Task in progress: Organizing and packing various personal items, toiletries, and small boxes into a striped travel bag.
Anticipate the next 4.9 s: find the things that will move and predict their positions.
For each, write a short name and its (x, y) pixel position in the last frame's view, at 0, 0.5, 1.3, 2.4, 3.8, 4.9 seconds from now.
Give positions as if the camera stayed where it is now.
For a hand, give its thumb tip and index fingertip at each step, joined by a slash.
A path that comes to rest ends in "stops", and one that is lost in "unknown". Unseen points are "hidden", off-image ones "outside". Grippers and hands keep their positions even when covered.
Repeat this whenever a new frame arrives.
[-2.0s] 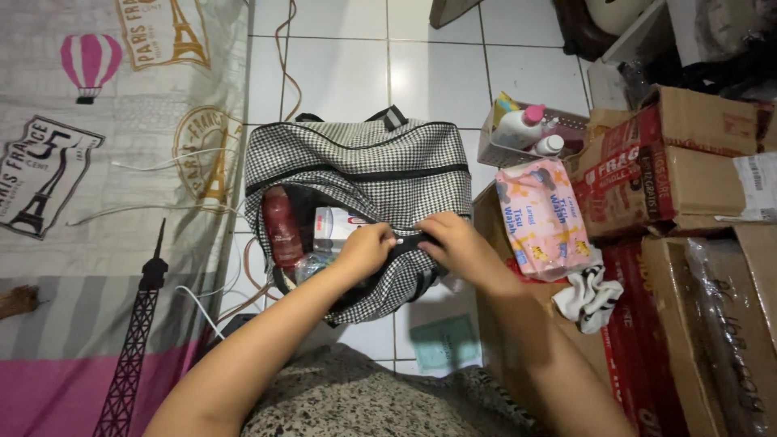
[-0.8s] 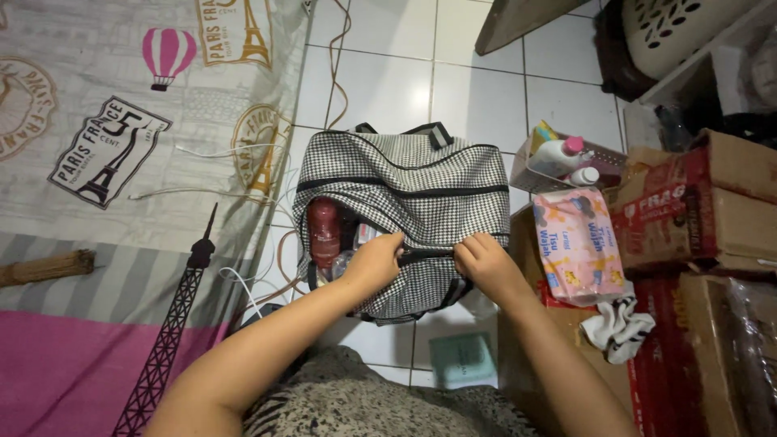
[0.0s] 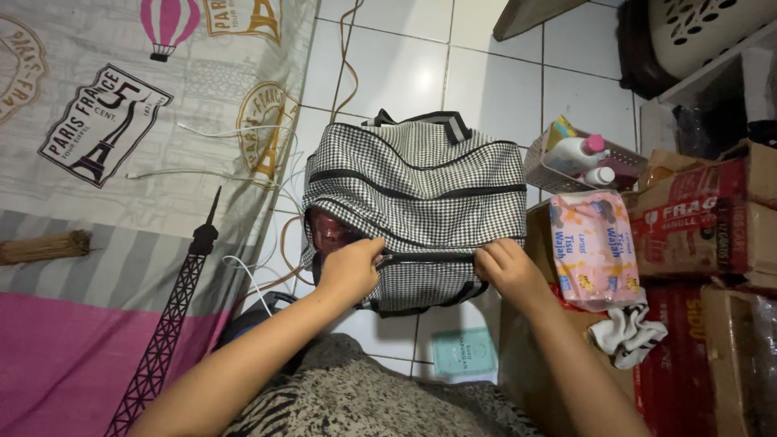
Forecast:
left hand: (375, 259)/(378, 256) (386, 255)/(380, 252) (366, 253)/(358, 253) (368, 253)/(363, 251) (348, 260)/(337, 255) (321, 230)/(321, 218)
right hand: (481, 269)/(479, 254) (408, 263)/(411, 248) (432, 266)/(430, 256) (397, 265)/(392, 248) (358, 268)/(352, 249) (440, 223)/(428, 204)

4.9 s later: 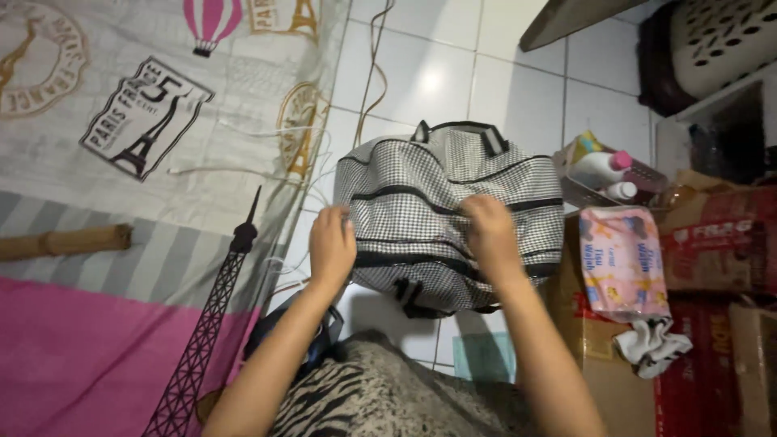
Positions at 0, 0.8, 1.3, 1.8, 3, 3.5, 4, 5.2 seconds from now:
black-and-white checked travel bag: (446, 220) (437, 228) (444, 214) (445, 213) (433, 205) (437, 204) (420, 237) (434, 227)
left hand: (348, 224)/(348, 213) (374, 160)/(370, 152) (383, 143)/(380, 137) (378, 138)/(377, 131) (404, 272)/(413, 258) (369, 248)/(384, 230) (413, 277)/(411, 259) (456, 252)/(453, 250)
right hand: (469, 223)/(459, 204) (537, 176)/(539, 170) (531, 177)/(540, 164) (432, 322)/(417, 307) (586, 195)/(572, 198) (603, 222)/(583, 219) (510, 196)/(497, 198) (516, 97)/(507, 93)

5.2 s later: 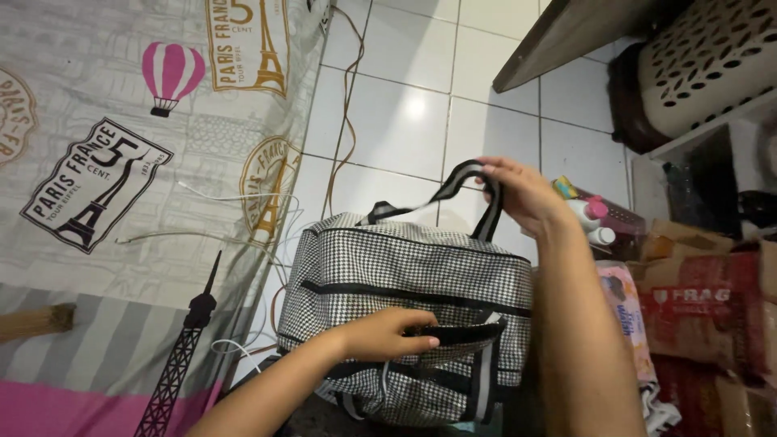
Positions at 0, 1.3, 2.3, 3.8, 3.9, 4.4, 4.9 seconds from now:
black-and-white checked travel bag: (410, 313) (394, 344) (403, 342) (395, 345) (397, 345) (401, 352) (395, 339)
left hand: (435, 346)/(433, 338) (431, 276)/(438, 273) (428, 316)/(442, 320) (429, 280)/(442, 296) (426, 277)/(440, 282) (401, 271)/(415, 281) (435, 371)/(439, 282)
right hand: (485, 172)/(476, 167) (462, 293)/(456, 265) (476, 278)/(465, 275) (455, 304)/(459, 282) (460, 294)/(460, 281) (440, 337)/(451, 295) (456, 296)/(452, 295)

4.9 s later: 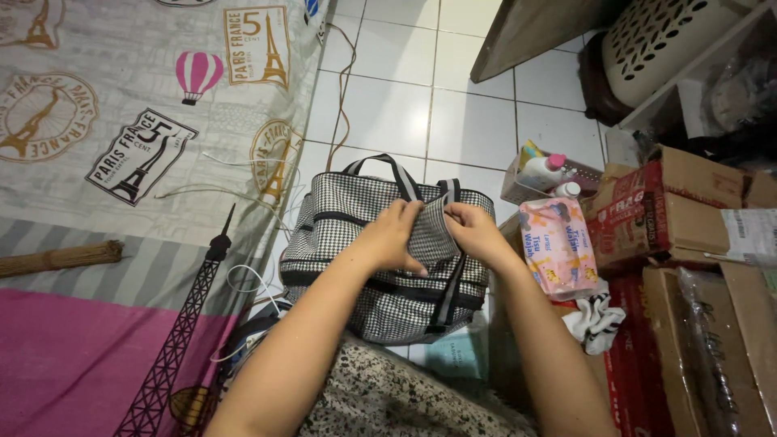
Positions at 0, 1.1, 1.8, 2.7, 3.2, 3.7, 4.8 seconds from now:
black-and-white checked travel bag: (388, 254) (390, 253) (407, 253) (401, 255) (410, 257) (401, 254) (395, 255)
left hand: (421, 274)/(424, 201) (413, 210)/(421, 211) (383, 256)/(403, 234) (393, 232)/(409, 223) (379, 251)/(386, 246) (405, 243)/(417, 233) (416, 228)/(420, 224)
right hand: (440, 219)/(437, 221) (448, 230)/(445, 217) (429, 196)/(424, 203) (417, 234)/(429, 228) (421, 210)/(441, 202) (439, 187)/(443, 149) (442, 211)/(435, 200)

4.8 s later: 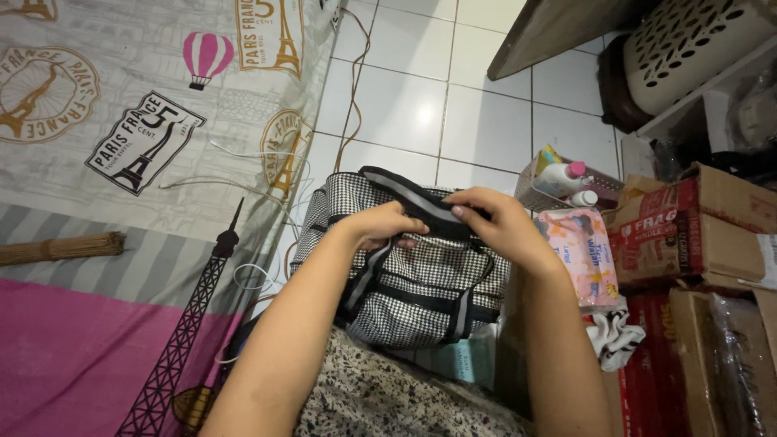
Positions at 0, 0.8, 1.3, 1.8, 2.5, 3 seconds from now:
left hand: (426, 229)/(431, 225) (439, 223)/(441, 231) (433, 210)/(437, 218) (425, 192)/(444, 216) (432, 228)/(443, 220) (429, 235)/(434, 226)
right hand: (456, 213)/(449, 202) (450, 225)/(438, 206) (460, 217)/(462, 197) (472, 198)/(487, 173) (454, 219)/(456, 213) (456, 222)/(450, 217)

